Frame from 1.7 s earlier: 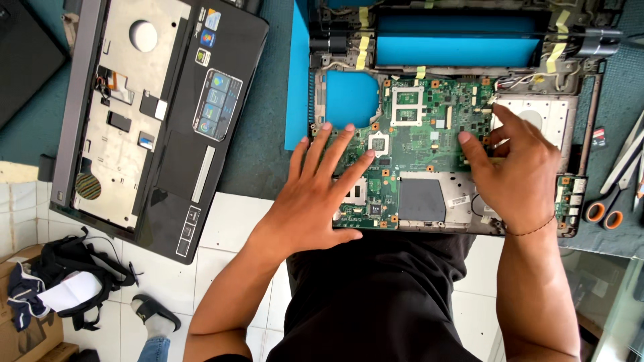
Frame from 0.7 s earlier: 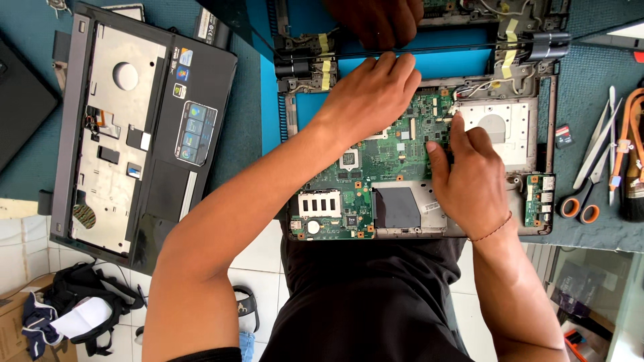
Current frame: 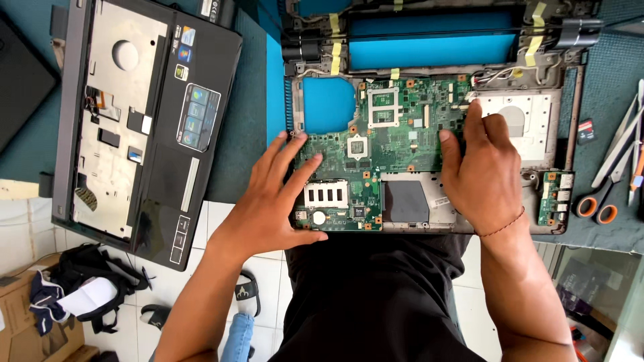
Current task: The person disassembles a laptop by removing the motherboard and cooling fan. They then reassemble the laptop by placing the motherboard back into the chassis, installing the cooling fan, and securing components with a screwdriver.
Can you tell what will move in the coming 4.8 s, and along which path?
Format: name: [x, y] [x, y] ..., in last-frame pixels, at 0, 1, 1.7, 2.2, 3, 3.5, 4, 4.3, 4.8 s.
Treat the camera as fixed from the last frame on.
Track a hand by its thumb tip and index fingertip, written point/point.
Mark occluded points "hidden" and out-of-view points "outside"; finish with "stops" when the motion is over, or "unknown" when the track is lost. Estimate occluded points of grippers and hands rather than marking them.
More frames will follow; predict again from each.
left hand: [331, 242]/[324, 163] [328, 244]/[328, 167] [311, 241]/[301, 150] [310, 234]/[297, 140] [332, 235]/[339, 174] [377, 228]/[377, 178] [390, 218]/[383, 165] [402, 172]/[399, 120] [398, 88]/[410, 84]
right hand: [446, 139]/[475, 105] [436, 151]/[470, 114] [434, 150]/[471, 113] [434, 148]/[467, 117] [427, 151]/[465, 116] [425, 153]/[468, 114] [460, 147]/[468, 118] stops

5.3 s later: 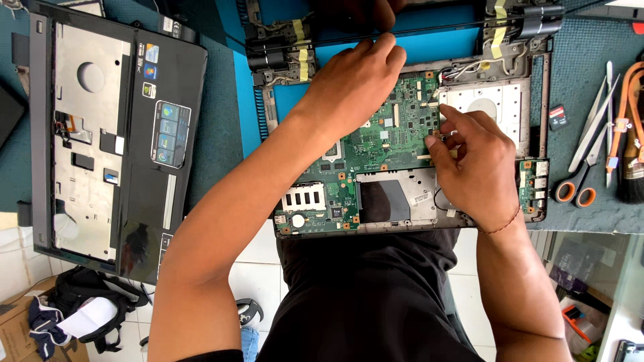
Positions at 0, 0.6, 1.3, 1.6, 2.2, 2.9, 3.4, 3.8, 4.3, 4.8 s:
black ASUS laptop chassis with screen: [404, 133] [404, 133] [404, 133] [404, 133] [404, 133] [404, 133] [406, 128] [404, 128] [409, 122] [448, 113]
green laptop motherboard: [367, 149] [347, 172] [343, 177] [342, 177] [382, 143] [364, 146] [364, 145] [364, 147] [368, 149] hidden
left hand: [382, 80]/[392, 64] [406, 180]/[457, 131] [416, 182]/[443, 132] [416, 174]/[435, 137] [383, 206]/[391, 161] [297, 160]/[245, 112] [323, 152]/[248, 75] [320, 149]/[245, 71] [320, 145]/[231, 49] [296, 112]/[236, 45]
right hand: [435, 143]/[441, 113] [446, 179]/[450, 137] [467, 170]/[473, 136] [464, 170]/[455, 143] [443, 161]/[434, 144] [566, 58]/[625, 15] [549, 19]/[565, 2] [569, 19]/[567, 16] [593, 24]/outside outside

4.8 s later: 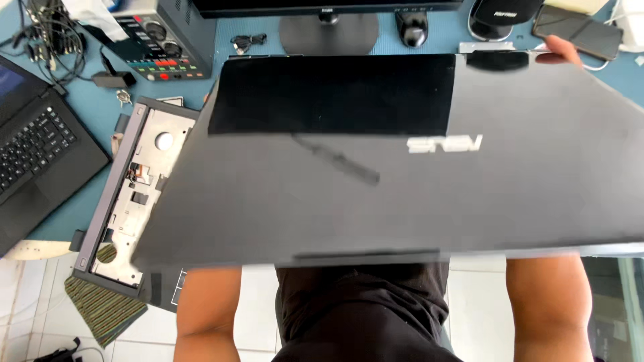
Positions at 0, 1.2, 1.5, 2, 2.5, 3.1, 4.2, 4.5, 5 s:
black ASUS laptop chassis with screen: [392, 151] [373, 186] [365, 193] [377, 200] [375, 188] [371, 183] stops
green laptop motherboard: hidden [321, 180] [317, 197] [326, 207] [329, 191] [328, 191] [328, 198] stops
left hand: [300, 149]/[268, 114] [198, 252]/[211, 207] [241, 241]/[192, 219] [288, 223]/[295, 213] [278, 199]/[265, 182] [266, 202]/[268, 185] [271, 208]/[269, 191] [274, 206]/[272, 190] [278, 213]/[266, 194]
right hand: [526, 91]/[545, 59] [522, 209]/[563, 218] [565, 252]/[552, 256] [495, 228]/[526, 254] [483, 244]/[514, 247] [480, 246]/[495, 250] [475, 279]/[461, 250] [461, 278]/[459, 248] [456, 273]/[460, 248]

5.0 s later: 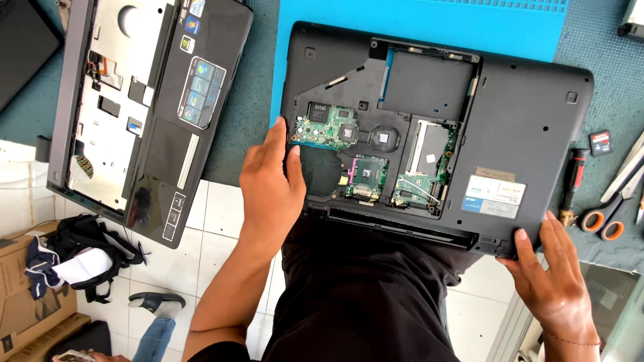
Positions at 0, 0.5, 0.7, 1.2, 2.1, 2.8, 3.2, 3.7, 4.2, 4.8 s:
green laptop motherboard: [367, 157] [367, 160] [367, 159] [365, 157] [352, 114] stops
cooling fan with copper heat pipes: outside outside outside outside outside outside [468, 154] [379, 181] [357, 206] [323, 191]
left hand: [294, 155]/[280, 127] [299, 155]/[289, 130] [297, 152]/[289, 128] [316, 172]/[301, 136] [595, 237]/[628, 207] outside [442, 153]/[448, 135] [337, 191]/[361, 168] [322, 219]/[325, 222] [286, 211]/[286, 208]
right hand: [501, 265]/[521, 241] [501, 267]/[518, 243] [499, 265]/[516, 241] [495, 261]/[514, 239] outside outside [459, 177]/[512, 116] [416, 183]/[371, 141] [381, 261]/[317, 138] [416, 244]/[384, 151]

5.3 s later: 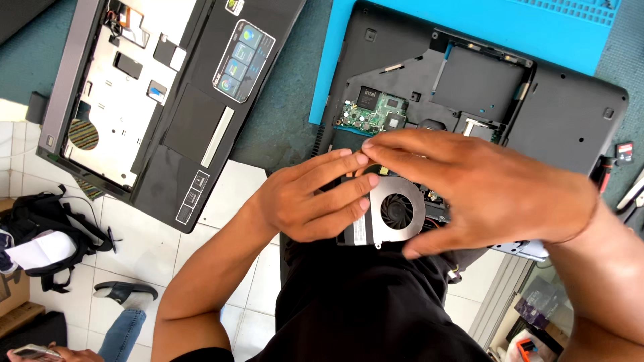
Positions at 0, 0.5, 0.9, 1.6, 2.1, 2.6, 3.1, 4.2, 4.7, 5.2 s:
cooling fan with copper heat pipes: [390, 204] [377, 165] [366, 161] [360, 155] [360, 154] [356, 154] [356, 155] [369, 164] stops
left hand: [359, 210]/[362, 206] [319, 163]/[319, 152] [344, 186]/[332, 150] [349, 181]/[327, 132] [338, 195]/[311, 163] [345, 200]/[323, 163] [346, 199]/[322, 163] [366, 182]/[383, 161] [363, 184]/[380, 160] [365, 183]/[376, 166]
right hand: [411, 262]/[371, 153] [382, 197]/[385, 139] [361, 196]/[373, 140] [353, 189]/[361, 133] [351, 188]/[371, 128] [345, 189]/[367, 129] [346, 192]/[365, 139] [383, 166]/[387, 171] [391, 174]/[399, 156] [398, 152]/[405, 129]

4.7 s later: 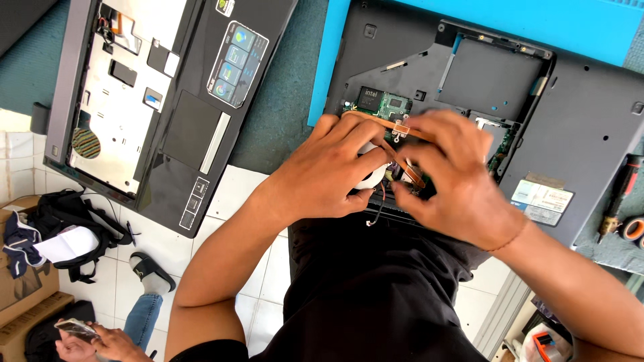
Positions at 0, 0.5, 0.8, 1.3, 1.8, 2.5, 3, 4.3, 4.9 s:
cooling fan with copper heat pipes: [370, 169] [369, 168] [364, 161] stops
left hand: [365, 188]/[382, 165] [366, 188]/[377, 170] [355, 176]/[383, 128] [339, 130]/[326, 97] [328, 156]/[313, 162] [327, 157]/[314, 161] [324, 156]/[313, 160] [356, 220]/[304, 167] [336, 200]/[307, 171]
right hand: [394, 179]/[402, 161] [402, 156]/[408, 132] [420, 135]/[420, 129] [418, 138]/[411, 125] [439, 134]/[400, 126] [404, 152]/[397, 125] [372, 122]/[374, 128] [363, 202]/[364, 139] [362, 193]/[358, 138]

